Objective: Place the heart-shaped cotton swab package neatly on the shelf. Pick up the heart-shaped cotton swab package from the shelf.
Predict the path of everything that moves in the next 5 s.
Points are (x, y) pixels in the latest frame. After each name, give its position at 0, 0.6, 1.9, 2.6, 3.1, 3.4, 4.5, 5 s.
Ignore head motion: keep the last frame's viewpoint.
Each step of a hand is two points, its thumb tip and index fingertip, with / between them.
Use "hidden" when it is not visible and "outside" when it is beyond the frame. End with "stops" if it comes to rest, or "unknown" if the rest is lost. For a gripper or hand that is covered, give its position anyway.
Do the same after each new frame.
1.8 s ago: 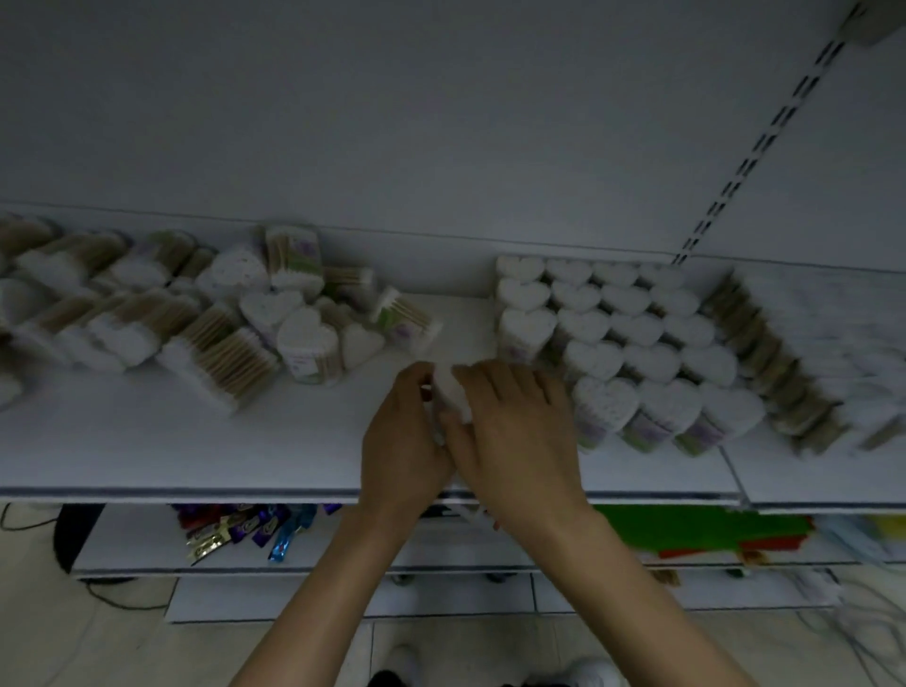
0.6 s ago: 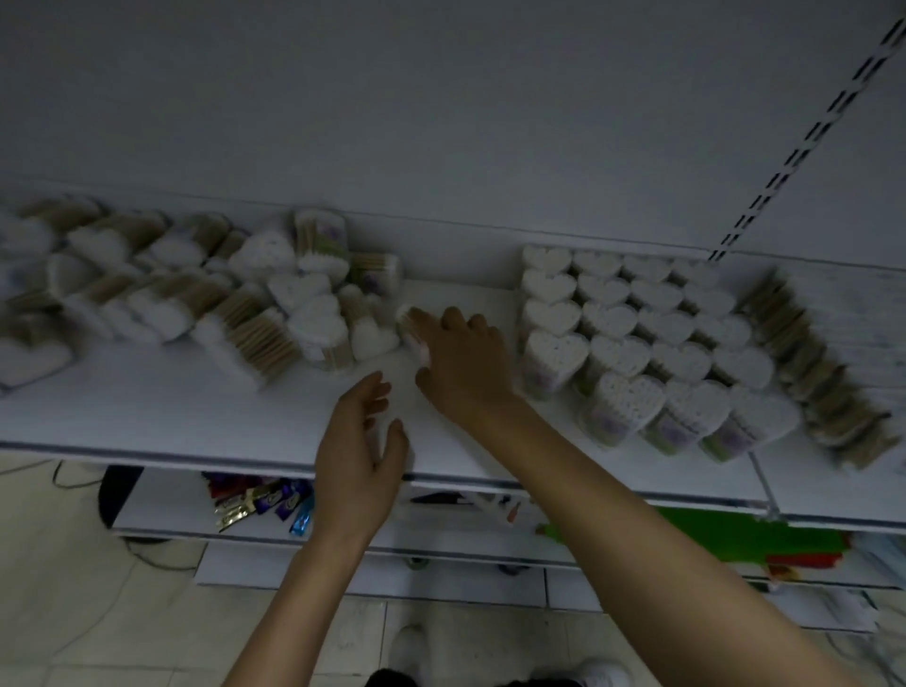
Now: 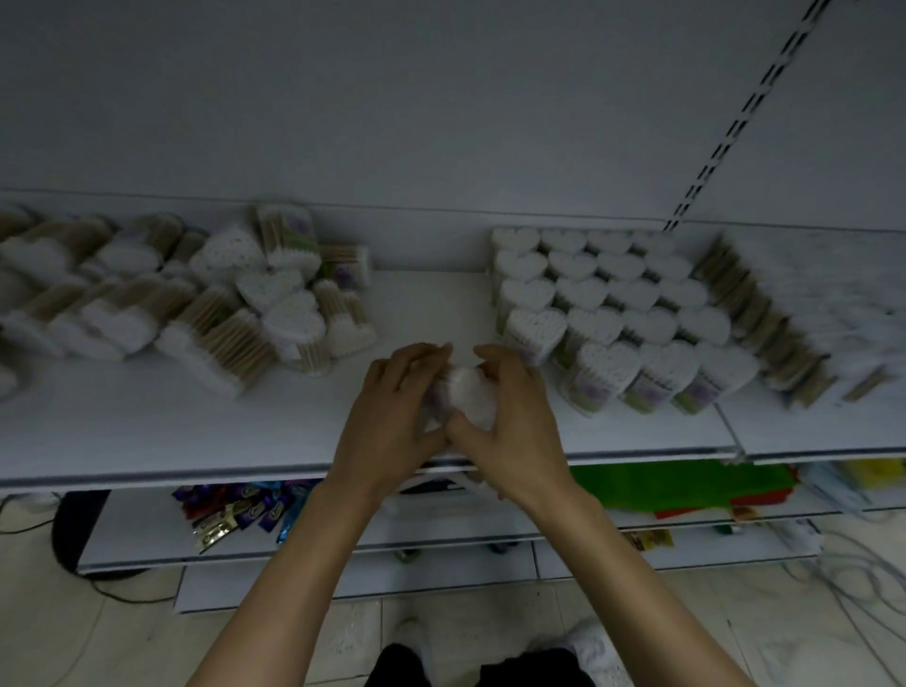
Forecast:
heart-shaped cotton swab package: (462, 398) (477, 401) (507, 384) (545, 369) stops
heart-shaped cotton swab package: (344, 319) (344, 319) (344, 319) (356, 347) (387, 391) (440, 264) (461, 242) (461, 242)
heart-shaped cotton swab package: (297, 333) (297, 333) (297, 333) (297, 333) (297, 333) (297, 333) (339, 347) (423, 357)
left hand: (464, 417)/(450, 344) (496, 399)/(474, 405) (525, 400)/(465, 332) (351, 426)/(323, 378) (416, 396)/(381, 344) (426, 384)/(374, 331) (339, 382)/(275, 332) (444, 372)/(405, 322)
right hand: (445, 408)/(465, 348) (489, 389)/(475, 344) (497, 375)/(488, 357) (364, 342)/(344, 301) (404, 396)/(413, 402) (438, 288)/(435, 256) (354, 356)/(330, 327) (437, 348)/(425, 307)

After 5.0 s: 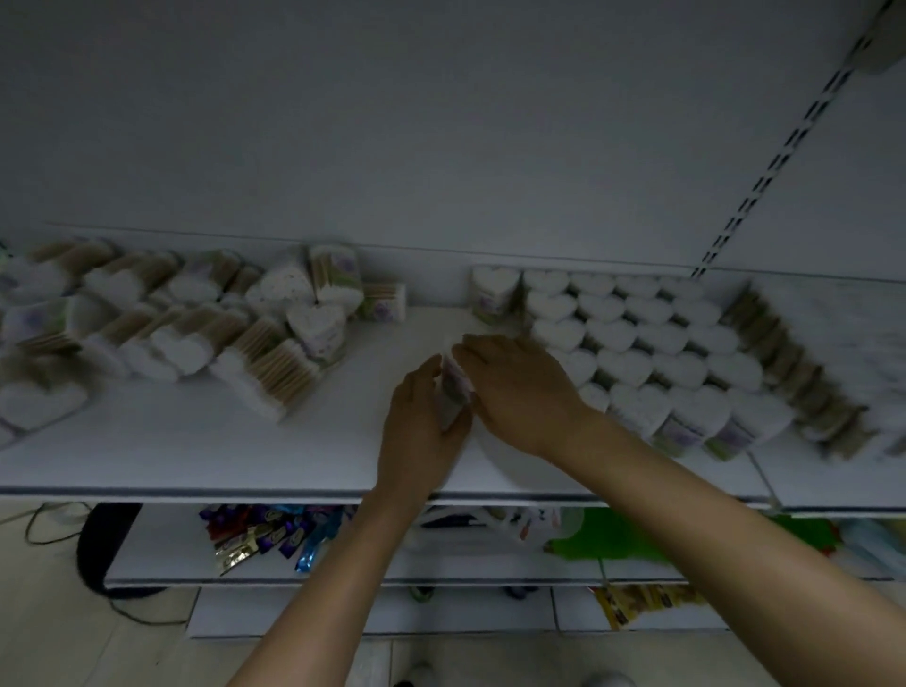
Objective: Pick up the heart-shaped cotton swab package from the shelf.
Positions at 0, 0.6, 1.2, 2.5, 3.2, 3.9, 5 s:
heart-shaped cotton swab package: (453, 388) (480, 314) (496, 303) stops
heart-shaped cotton swab package: (337, 278) (337, 278) (333, 270) (423, 351) (491, 352) (501, 331) (500, 333)
left hand: (473, 404)/(438, 353) (441, 389)/(422, 350) (373, 384)/(351, 354) (447, 379)/(388, 311) (505, 407)/(454, 341) (509, 345)/(486, 305) (260, 452)/(224, 393)
right hand: (469, 380)/(459, 340) (494, 337)/(482, 297) (330, 287)/(344, 249) (444, 375)/(432, 360) (480, 387)/(480, 359) (501, 372)/(491, 365) (270, 421)/(311, 366)

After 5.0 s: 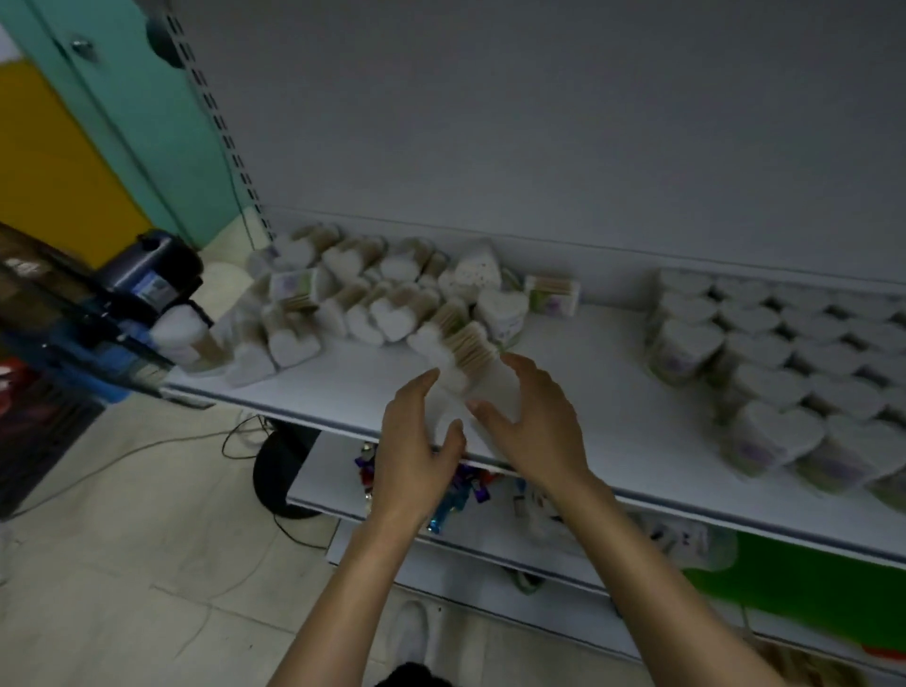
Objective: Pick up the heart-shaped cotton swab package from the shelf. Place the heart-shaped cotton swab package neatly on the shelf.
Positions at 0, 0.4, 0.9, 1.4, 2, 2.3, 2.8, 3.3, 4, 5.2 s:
heart-shaped cotton swab package: (467, 356) (466, 356) (618, 402) (690, 376) stops
heart-shaped cotton swab package: (552, 296) (552, 296) (552, 296) (552, 296) (549, 291) (547, 297) (553, 385) (651, 425) (691, 413) (693, 417)
heart-shaped cotton swab package: (501, 314) (501, 314) (501, 314) (501, 314) (501, 314) (501, 314) (501, 314) (501, 314) (501, 314) (487, 298)
left hand: (456, 420)/(435, 365) (452, 390)/(449, 334) (628, 415)/(613, 389) (661, 438)/(642, 372) (519, 375)/(525, 365) (521, 375)/(530, 365) (562, 404)/(564, 371) (656, 478)/(630, 364) (719, 456)/(651, 348) (447, 354)/(452, 325)
right hand: (470, 395)/(502, 351) (472, 377)/(485, 349) (627, 412)/(617, 407) (679, 426)/(691, 396) (569, 301)/(579, 262) (557, 303)/(575, 277) (537, 392)/(568, 360) (651, 445)/(679, 416) (733, 448)/(743, 434) (467, 311)/(502, 267)

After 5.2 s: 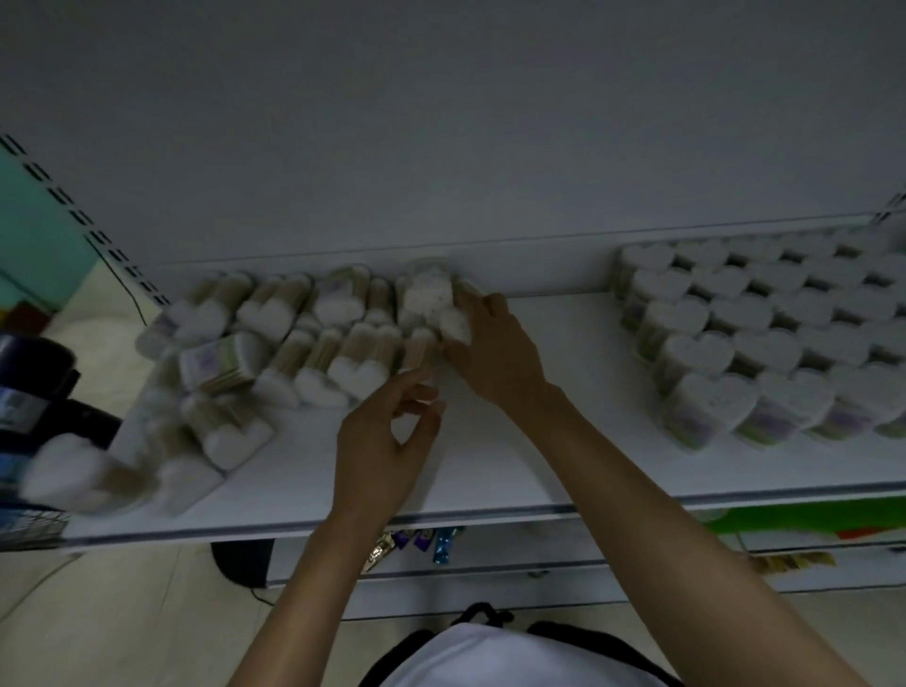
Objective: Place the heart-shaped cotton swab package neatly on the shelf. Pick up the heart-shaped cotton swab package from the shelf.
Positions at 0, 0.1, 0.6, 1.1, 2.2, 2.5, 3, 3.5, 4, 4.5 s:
heart-shaped cotton swab package: (457, 323) (473, 317) (538, 364) (550, 388) (593, 265) stops
heart-shaped cotton swab package: (82, 477) (82, 477) (82, 477) (82, 477) (82, 477) (82, 477) (82, 477) (68, 480) (445, 395) (568, 391)
heart-shaped cotton swab package: (180, 466) (180, 466) (180, 466) (180, 466) (180, 466) (180, 466) (180, 466) (169, 476) (519, 391) (621, 313)
left hand: (434, 405)/(433, 371) (438, 400)/(431, 369) (560, 392)/(521, 342) (564, 404)/(545, 384) (489, 424)/(461, 391) (265, 549)/(229, 529) (125, 490)/outside (104, 493)/(24, 449) (475, 424)/(422, 362) (615, 415)/(553, 367)
right hand: (437, 342)/(462, 283) (450, 336)/(477, 284) (575, 303)/(531, 337) (568, 380)/(562, 356) (481, 376)/(481, 338) (353, 493)/(342, 434) (185, 510)/(145, 453) (167, 494)/(175, 467) (468, 412)/(507, 348) (621, 278)/(657, 292)

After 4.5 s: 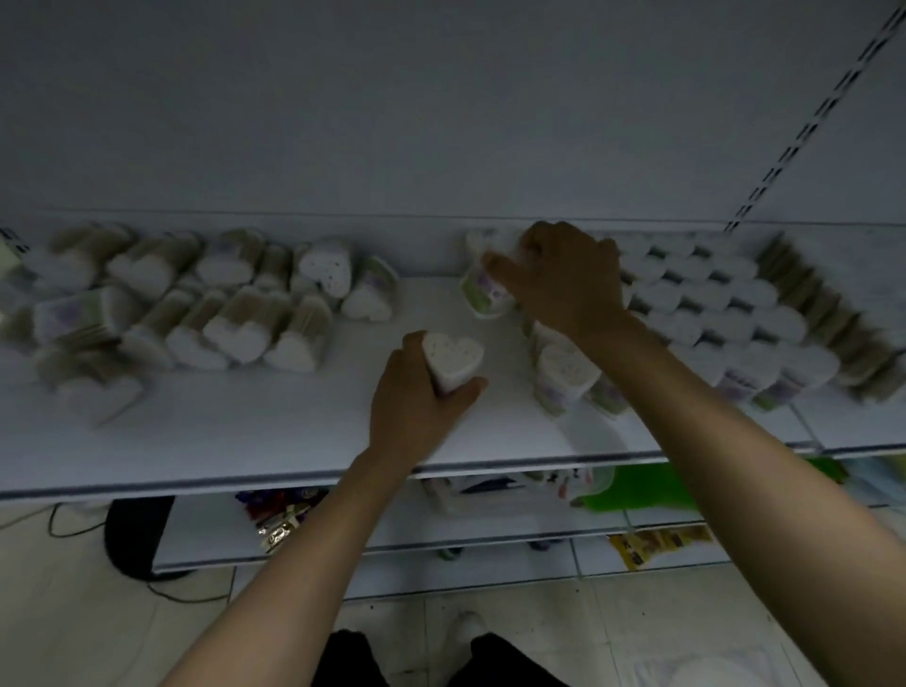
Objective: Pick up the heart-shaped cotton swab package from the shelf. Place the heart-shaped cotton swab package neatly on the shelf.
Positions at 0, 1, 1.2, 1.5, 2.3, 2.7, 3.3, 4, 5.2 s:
heart-shaped cotton swab package: (452, 363) (466, 353) (483, 338) (487, 316) (483, 314) (498, 301) stops
heart-shaped cotton swab package: (372, 289) (372, 289) (372, 289) (372, 289) (372, 289) (366, 292) (422, 287) (392, 278) (453, 323)
heart-shaped cotton swab package: (326, 268) (326, 268) (326, 268) (326, 268) (326, 268) (326, 268) (424, 369) (499, 347) (510, 333)
left hand: (487, 382)/(437, 338) (482, 378)/(457, 337) (508, 360)/(472, 306) (514, 337)/(475, 275) (470, 336)/(446, 284) (343, 354)/(347, 333) (441, 392)/(415, 348) (437, 313)/(406, 277) (476, 385)/(418, 299)
right hand: (487, 251)/(523, 267) (439, 346)/(463, 310) (479, 345)/(498, 314) (492, 315)/(505, 306) (468, 298)/(470, 302) (356, 315)/(364, 263) (439, 361)/(458, 404) (530, 371)/(522, 363) (411, 367)/(471, 284)

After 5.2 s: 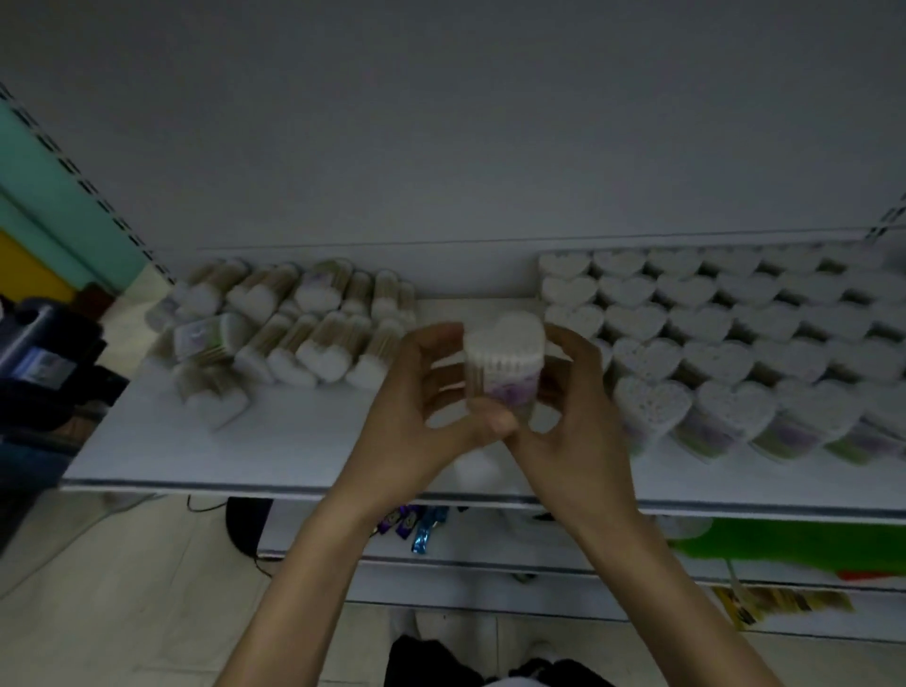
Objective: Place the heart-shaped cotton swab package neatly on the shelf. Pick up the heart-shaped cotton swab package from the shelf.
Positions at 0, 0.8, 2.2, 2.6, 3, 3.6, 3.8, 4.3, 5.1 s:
heart-shaped cotton swab package: (504, 365) (575, 414) (526, 417) (526, 417) (526, 417) (526, 417) (526, 417) hidden hidden
heart-shaped cotton swab package: (378, 354) (378, 354) (367, 368) (363, 384) (414, 413) (498, 281) (492, 280) (502, 278) (502, 278)
heart-shaped cotton swab package: (394, 296) (394, 296) (394, 296) (394, 296) (394, 296) (394, 296) (394, 296) (402, 312) (461, 363)
heart-shaped cotton swab package: (334, 347) (334, 347) (334, 347) (334, 347) (334, 347) (334, 347) (334, 347) (357, 355) (369, 346)
left hand: (528, 429)/(477, 333) (585, 437)/(528, 355) (301, 425)/(275, 372) (351, 441)/(331, 367) (441, 437)/(425, 390) (413, 405)/(395, 364) (406, 401)/(391, 365) (382, 404)/(381, 384) (473, 385)/(452, 337)
right hand: (467, 402)/(532, 316) (565, 472)/(593, 400) (339, 390)/(364, 311) (338, 367)/(384, 400) (411, 414)/(426, 401) (493, 278)/(509, 252) (494, 287)/(505, 252) (398, 322)/(389, 302) (491, 372)/(495, 362)

